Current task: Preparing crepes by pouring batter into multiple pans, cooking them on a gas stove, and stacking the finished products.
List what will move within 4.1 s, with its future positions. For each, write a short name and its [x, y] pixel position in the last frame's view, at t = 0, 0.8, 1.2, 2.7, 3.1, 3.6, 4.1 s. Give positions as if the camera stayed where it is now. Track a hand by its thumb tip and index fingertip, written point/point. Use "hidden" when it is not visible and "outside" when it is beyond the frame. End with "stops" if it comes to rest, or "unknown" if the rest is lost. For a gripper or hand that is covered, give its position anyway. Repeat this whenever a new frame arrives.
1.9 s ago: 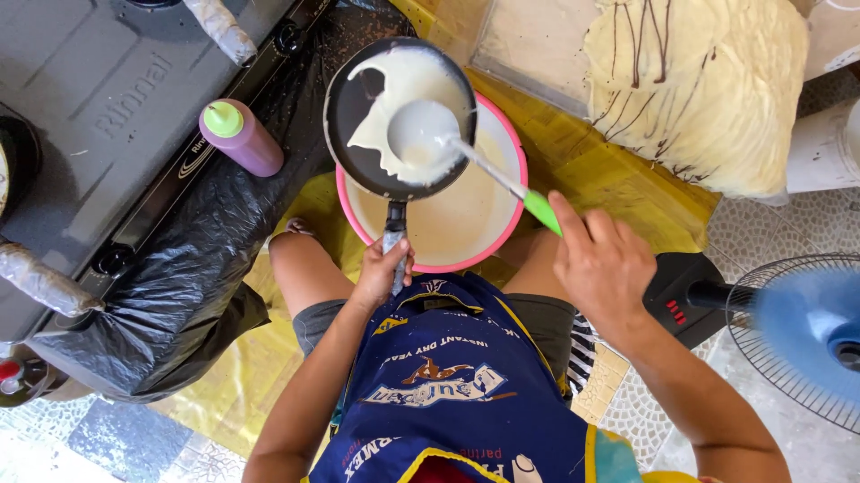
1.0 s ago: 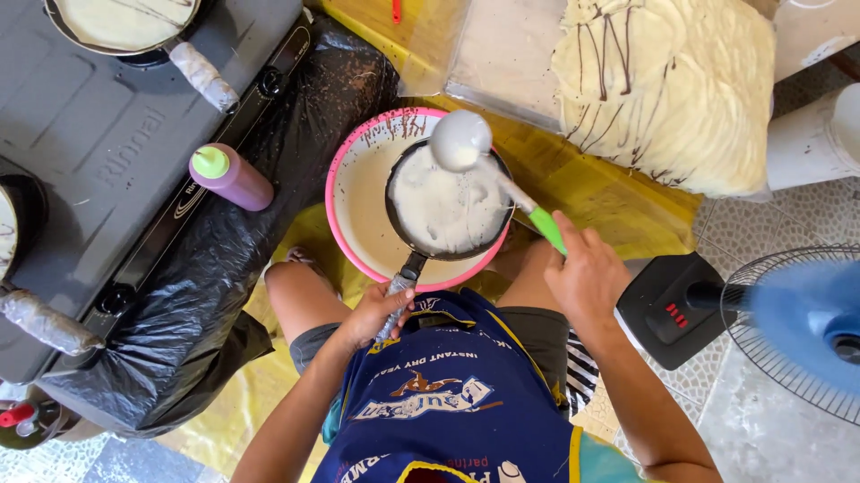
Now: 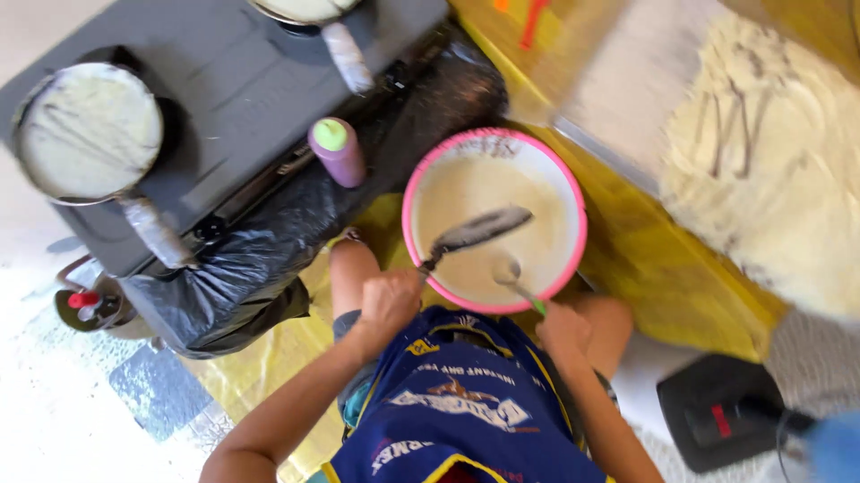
black frying pan with wrapped handle: [480, 229] [464, 217] outside outside stops
black frying pan with wrapped handle: [306, 8] outside outside [692, 47] [287, 123] [258, 220] [480, 241]
ladle with green handle: [521, 287] [539, 306] stops
purple squeeze bottle with green cap: [339, 152] [339, 152] [339, 152] [339, 152] [355, 145] [379, 136] [531, 253]
crepe with chocolate stripes: [306, 7] outside outside [747, 170] stops
crepe with chocolate stripes: hidden [462, 218] outside outside outside hidden hidden
left hand: [408, 288]/[410, 285] [443, 288]/[431, 305] [371, 53]/[385, 82] [511, 248]/[503, 213] [366, 291]/[355, 267] [312, 338]/[310, 362] [450, 328]/[434, 341]
right hand: [545, 321]/[542, 305] [343, 22]/[330, 52] [539, 26]/[502, 21] [637, 194]/[641, 201] [384, 251]/[380, 248] [357, 158]/[383, 106] [519, 287]/[537, 248]

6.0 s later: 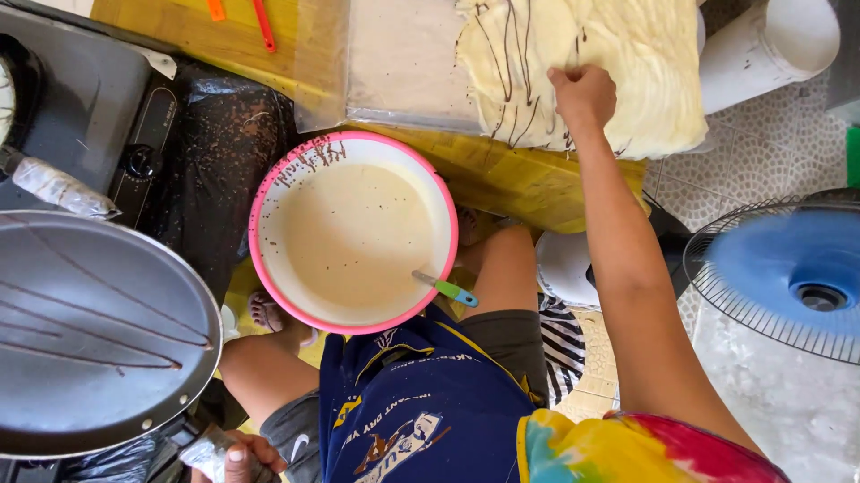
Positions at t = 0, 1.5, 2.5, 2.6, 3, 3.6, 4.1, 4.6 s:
black frying pan with wrapped handle: [91, 333] [274, 284] [288, 253] [295, 251] [285, 216] [357, 247] [374, 242] [331, 273]
ladle with green handle: [446, 287] [430, 246] [366, 238] [358, 242] [349, 272] [400, 217] [430, 216] [433, 269]
left hand: [239, 444]/[256, 447] [301, 380]/[293, 412] [288, 339]/[301, 359] [304, 347]/[319, 364] [329, 316]/[342, 328] [335, 347]/[327, 368] [350, 356]/[348, 371] [300, 364]/[273, 385]
right hand: [553, 69]/[560, 82] [472, 251]/[471, 248] [463, 271]/[438, 250] [461, 274]/[433, 256] [459, 303]/[429, 287] [467, 271]/[464, 241] [496, 270]/[500, 243] [476, 288]/[477, 272]

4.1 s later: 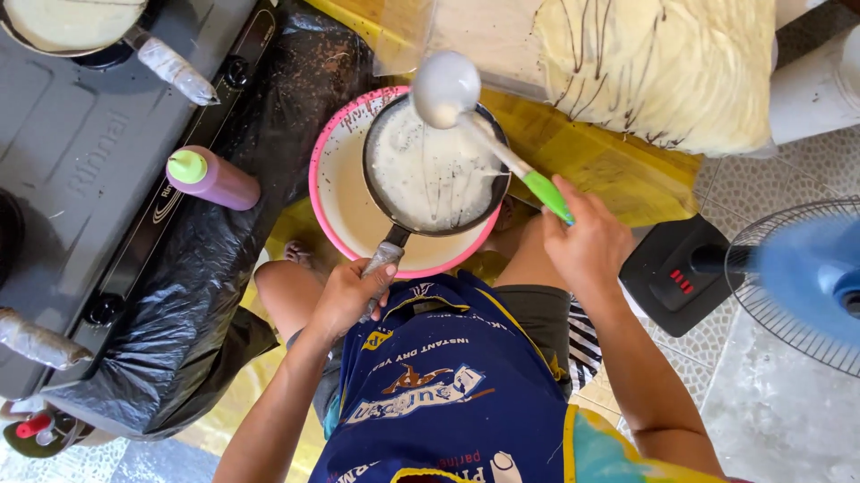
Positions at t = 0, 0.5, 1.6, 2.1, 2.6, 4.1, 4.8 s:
black frying pan with wrapped handle: [437, 164] [398, 181] [433, 180] [402, 142] outside outside outside
black frying pan with wrapped handle: [38, 341] [38, 341] [38, 341] outside [243, 38] [603, 17] [358, 21]
ladle with green handle: [494, 144] [476, 219] [481, 251] stops
crepe with chocolate stripes: hidden outside outside outside [275, 28] [598, 51] [598, 51]
left hand: [395, 266]/[389, 283] [348, 267]/[322, 277] [312, 297]/[305, 297] [334, 274]/[340, 290] [5, 322]/[39, 323] [285, 311]/[301, 323] [370, 274]/[357, 246]
right hand: [546, 208]/[556, 179] [514, 244]/[518, 229] [262, 297]/[258, 279] outside [387, 186]/[348, 171] [699, 74]/[701, 19] [428, 176]/[435, 173]

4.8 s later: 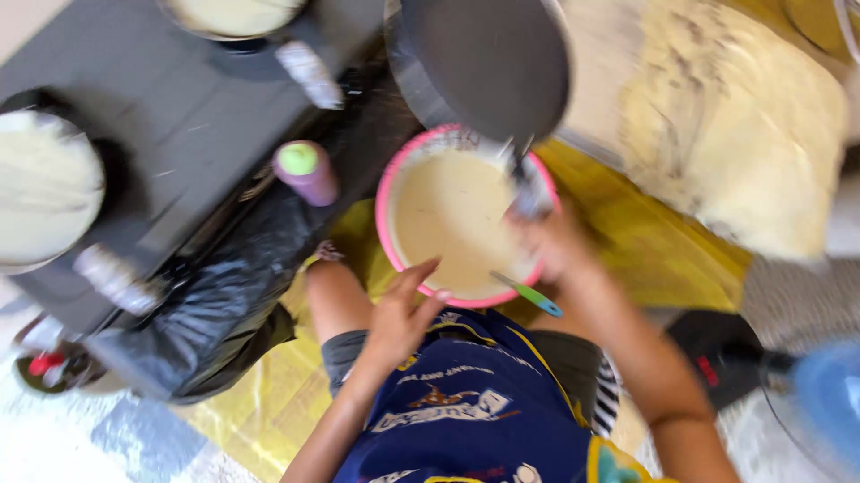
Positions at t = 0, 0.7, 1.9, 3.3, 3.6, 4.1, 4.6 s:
black frying pan with wrapped handle: [481, 64] [184, 248] [304, 219] [435, 215] [446, 217] [426, 203] [457, 174]
ladle with green handle: [528, 294] [528, 294] [528, 294] [542, 252] [505, 237] [504, 192] [499, 232]
purple squeeze bottle with green cap: [306, 173] [312, 154] [446, 171] [280, 179] stops
left hand: [446, 292]/[433, 263] [268, 365]/[279, 381] [331, 344]/[340, 359] [393, 289]/[367, 304] [406, 279]/[400, 301] [392, 286]/[401, 308] [434, 266]/[440, 290]
right hand: [508, 213]/[513, 212] [288, 186]/[325, 137] [428, 203]/[441, 153] [597, 283]/[598, 266] [569, 289]/[567, 261] [575, 255]/[569, 229] [577, 294]/[567, 268]

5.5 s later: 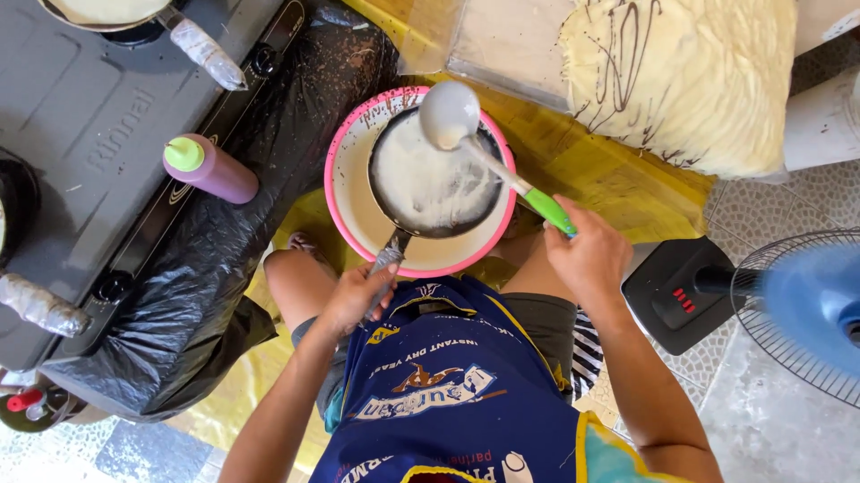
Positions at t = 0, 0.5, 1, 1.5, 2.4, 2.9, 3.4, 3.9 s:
black frying pan with wrapped handle: [107, 11] [107, 11] [107, 11] [107, 11] outside [600, 58] [663, 36] [432, 9]
black frying pan with wrapped handle: [435, 173] [430, 177] [418, 196] [399, 192] outside [215, 77] stops
ladle with green handle: [494, 164] [486, 234] [474, 244] [498, 253] stops
crepe with chocolate stripes: [107, 9] [107, 9] [107, 9] [107, 9] outside [594, 69] [613, 63] [629, 58]
left hand: [395, 266]/[391, 287] [366, 266]/[335, 283] [353, 269]/[344, 282] [367, 260]/[349, 271] [185, 27]/[215, 51] [220, 95]/[291, 98] [350, 231]/[384, 242] [454, 230]/[438, 189]
right hand: [550, 227]/[560, 199] [518, 256]/[521, 241] [496, 262]/[494, 255] [366, 137]/[364, 123] [495, 79]/[461, 71] [611, 199]/[592, 190] [697, 160]/[710, 111] [517, 158]/[489, 188]

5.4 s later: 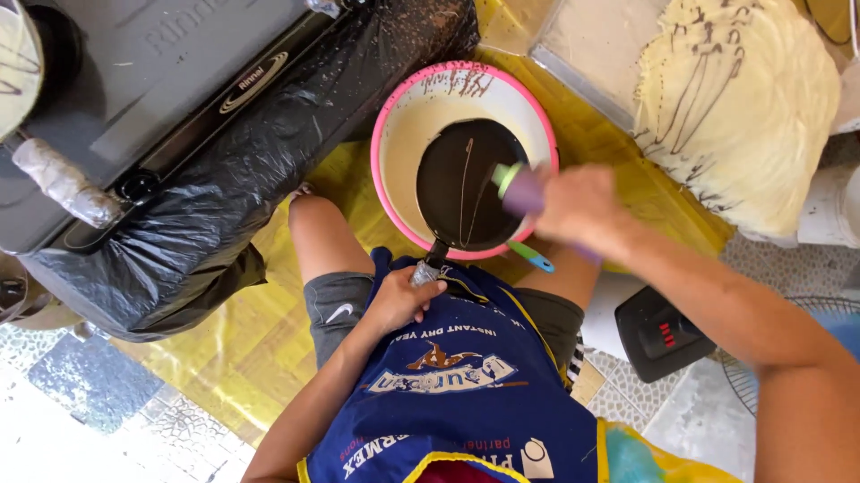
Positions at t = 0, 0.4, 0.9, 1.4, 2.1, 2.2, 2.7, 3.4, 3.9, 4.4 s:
black frying pan with wrapped handle: [472, 184] [440, 165] [149, 163] [416, 156] [459, 164] [469, 158] [447, 131] [508, 148] [520, 163] [524, 171]
ladle with green handle: [529, 255] [529, 255] [529, 255] [510, 234] [544, 200] [535, 184] [559, 119] [557, 155] [592, 151] [604, 153]
purple squeeze bottle with green cap: [535, 199] [554, 161] [287, 84] stops
left hand: [442, 288]/[433, 290] [410, 279]/[404, 285] [280, 311]/[278, 322] [390, 263]/[368, 285] [409, 223]/[395, 239] [414, 217]/[404, 237] [394, 218]/[401, 244] [452, 203]/[444, 231] [455, 246]/[439, 256] [451, 248]/[441, 262]
right hand: [521, 238]/[547, 203] [513, 171]/[550, 119] [277, 119]/[299, 57] [531, 241]/[534, 252] [603, 252]/[600, 228] [600, 245]/[594, 219] [620, 195]/[610, 169] [608, 230]/[603, 199] [618, 240]/[628, 208] [624, 235]/[639, 207]

